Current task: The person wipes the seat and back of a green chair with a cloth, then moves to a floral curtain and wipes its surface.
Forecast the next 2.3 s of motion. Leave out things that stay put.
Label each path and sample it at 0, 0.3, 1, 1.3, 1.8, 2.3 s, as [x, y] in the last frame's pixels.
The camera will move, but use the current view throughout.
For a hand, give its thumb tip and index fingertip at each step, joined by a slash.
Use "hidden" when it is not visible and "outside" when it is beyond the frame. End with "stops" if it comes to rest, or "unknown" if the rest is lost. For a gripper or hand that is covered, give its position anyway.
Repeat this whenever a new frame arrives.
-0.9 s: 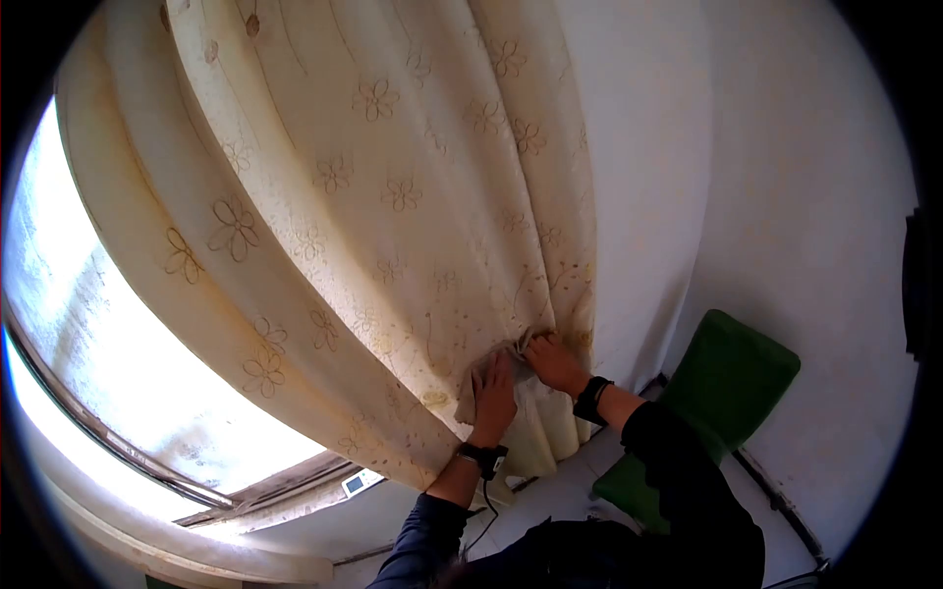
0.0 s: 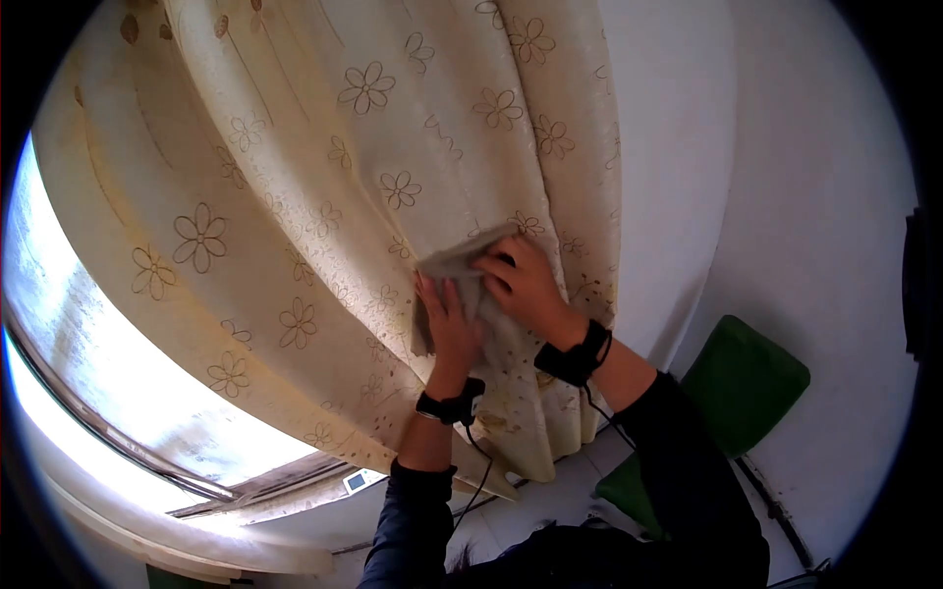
gray cleaning cloth: [460, 280] [496, 370] [354, 241] [422, 200] [488, 342] [458, 270]
left hand: [469, 314]/[445, 278] [501, 388]/[490, 360] [391, 260]/[352, 225] [435, 226]/[397, 186] [489, 359]/[475, 333] [455, 311]/[435, 271]
right hand: [492, 277]/[479, 265] [521, 361]/[513, 356] [380, 266]/[361, 249] [443, 196]/[432, 181] [504, 336]/[509, 335] [491, 268]/[483, 256]

